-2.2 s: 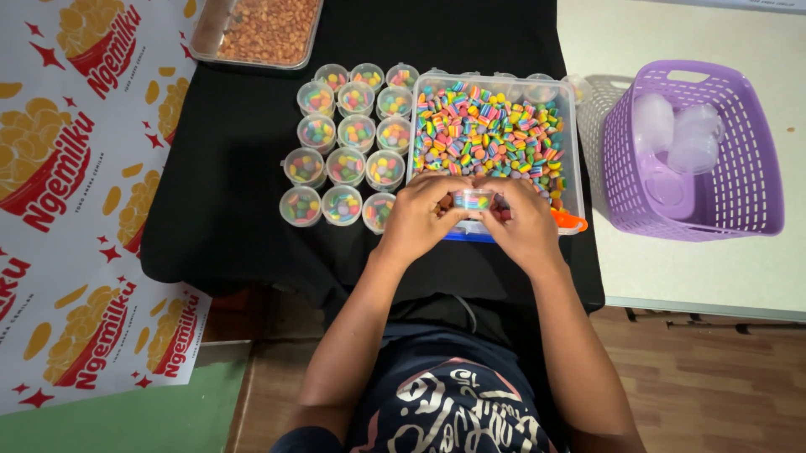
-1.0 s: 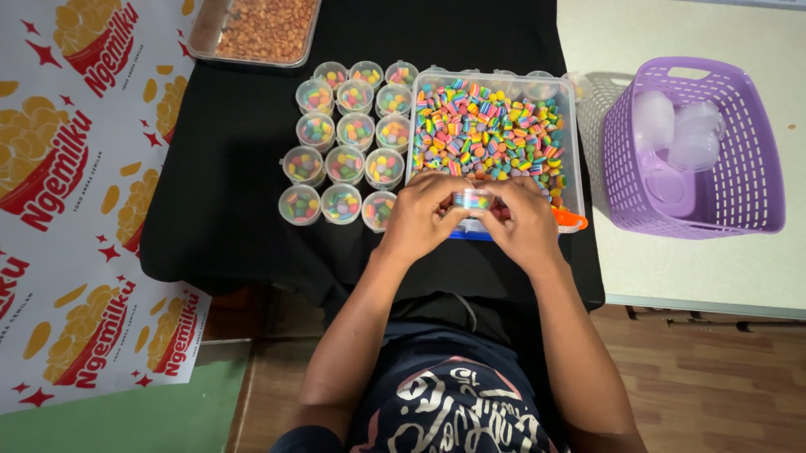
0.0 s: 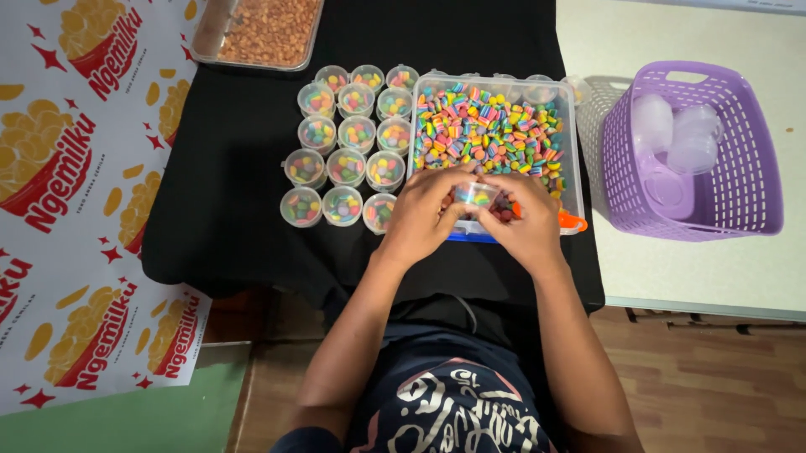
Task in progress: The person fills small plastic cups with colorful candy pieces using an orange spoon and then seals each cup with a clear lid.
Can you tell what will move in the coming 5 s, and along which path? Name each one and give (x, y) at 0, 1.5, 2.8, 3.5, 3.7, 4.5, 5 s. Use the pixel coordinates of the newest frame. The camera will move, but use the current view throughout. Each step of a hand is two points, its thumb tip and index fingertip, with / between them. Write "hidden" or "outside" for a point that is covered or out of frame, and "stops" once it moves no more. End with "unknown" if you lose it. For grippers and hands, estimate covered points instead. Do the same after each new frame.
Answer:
right hand: (475, 205)/(486, 178) (488, 206)/(483, 198) (488, 204)/(489, 193) (483, 204)/(482, 193) (483, 205)/(483, 191) (480, 205)/(482, 189) (482, 203)/(490, 182)

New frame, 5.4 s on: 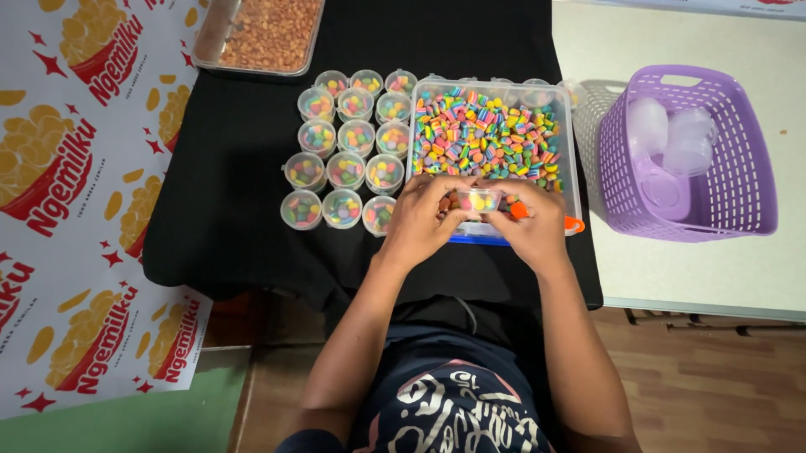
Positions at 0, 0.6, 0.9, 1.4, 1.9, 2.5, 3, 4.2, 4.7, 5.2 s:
left hand: (477, 214)/(470, 185) (470, 205)/(470, 179) (470, 203)/(468, 178) (469, 203)/(466, 183) (467, 204)/(468, 184) (469, 204)/(469, 186) (466, 207)/(470, 188) (471, 195)/(471, 170) stops

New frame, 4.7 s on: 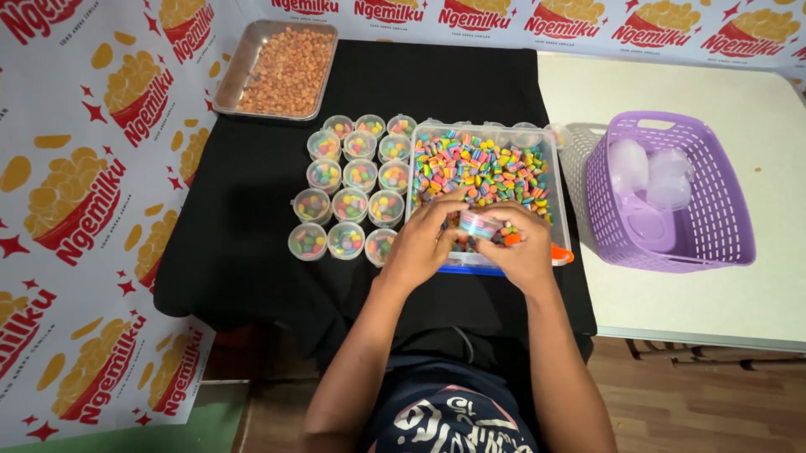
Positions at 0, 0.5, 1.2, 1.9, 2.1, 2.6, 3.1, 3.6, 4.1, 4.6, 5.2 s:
clear lidded cup filled with candy: (479, 225) (472, 223) (475, 214) (474, 216) (475, 215) (468, 214) (469, 211) (470, 217) (475, 215) (468, 219) (351, 101)
left hand: (464, 230)/(468, 206) (461, 230)/(463, 211) (472, 225)/(475, 201) (468, 226)/(469, 206) (470, 226)/(468, 203) (470, 225)/(466, 196) (467, 222)/(463, 198) (466, 227)/(465, 207) (476, 227)/(470, 195) (477, 240)/(477, 203) (361, 120)/(358, 82)
right hand: (476, 233)/(480, 218) (478, 234)/(480, 210) (479, 226)/(481, 203) (475, 230)/(478, 210) (476, 229)/(483, 209) (473, 230)/(483, 207) (468, 227)/(478, 204) (471, 227)/(477, 206) (469, 229)/(482, 198) (479, 224)/(476, 210) (466, 224)/(474, 198)

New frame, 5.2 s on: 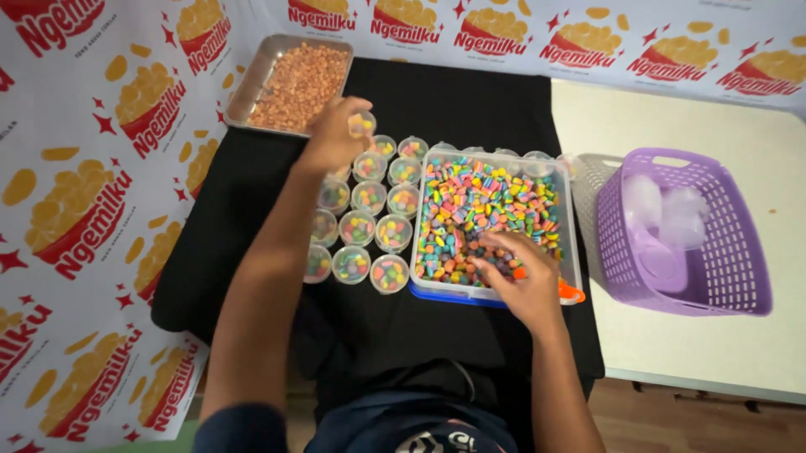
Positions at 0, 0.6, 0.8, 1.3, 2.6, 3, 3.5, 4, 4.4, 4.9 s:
clear lidded cup filled with candy: (360, 126) (349, 138) (359, 138) hidden (347, 142) stops
clear plastic cup with hinged lid: (659, 259) (659, 259) (659, 259) (659, 259) (652, 255) (501, 239) (461, 230) (448, 218) (445, 216) (439, 219)
orange plastic spoon: (565, 289) (565, 289) (565, 289) (565, 289) (565, 289) (565, 289) (536, 283) (536, 254) (526, 226) (495, 258)
left hand: (370, 143)/(369, 105) (361, 140)/(356, 118) (359, 136)/(362, 137) (376, 131)/(372, 128) (464, 239)/(472, 223) (492, 290)/(481, 221) (480, 264)/(459, 207) (468, 246)/(442, 197) (462, 244)/(433, 195) (461, 242)/(427, 203)
right hand: (472, 261)/(482, 236) (474, 257)/(482, 240) (475, 257)/(481, 239) (476, 257)/(481, 241) (656, 241)/(660, 266) (524, 271)/(520, 273) (547, 279)/(554, 275) (561, 265)/(559, 264) (535, 234)/(538, 233) (505, 261)/(500, 242)

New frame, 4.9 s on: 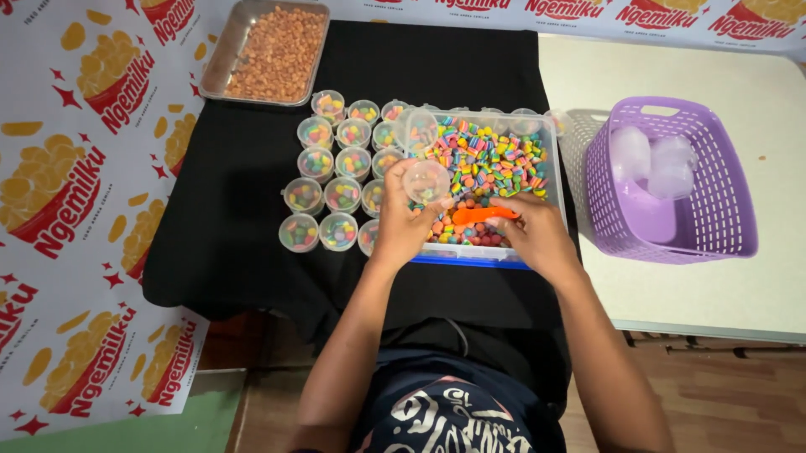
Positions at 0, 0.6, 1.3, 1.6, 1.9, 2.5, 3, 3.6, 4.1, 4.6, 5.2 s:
clear plastic cup with hinged lid: (426, 179) (420, 177) (421, 178) (423, 179) (434, 181) (450, 187) (453, 186) (451, 188) (449, 190) (442, 188) (439, 182)
orange plastic spoon: (484, 215) (463, 214) (443, 218) (454, 219) (497, 196) (468, 185) (468, 176) (468, 189) (465, 193) (496, 207) (500, 218)
left hand: (449, 201)/(413, 163) (441, 199)/(398, 157) (449, 200)/(411, 156) (448, 200)/(414, 158) (457, 207)/(431, 164) (469, 220)/(450, 174) (471, 222)/(451, 175) (471, 220)/(454, 175) (473, 219)/(455, 176) (469, 213)/(446, 171) (456, 205)/(433, 163)
right hand: (495, 219)/(488, 200) (477, 220)/(466, 202) (458, 217)/(446, 214) (479, 212)/(470, 203) (531, 194)/(523, 183) (497, 180)/(488, 177) (490, 156)/(495, 196) (484, 180)/(487, 197) (480, 180)/(487, 200) (518, 202)/(511, 200) (507, 214)/(500, 204)

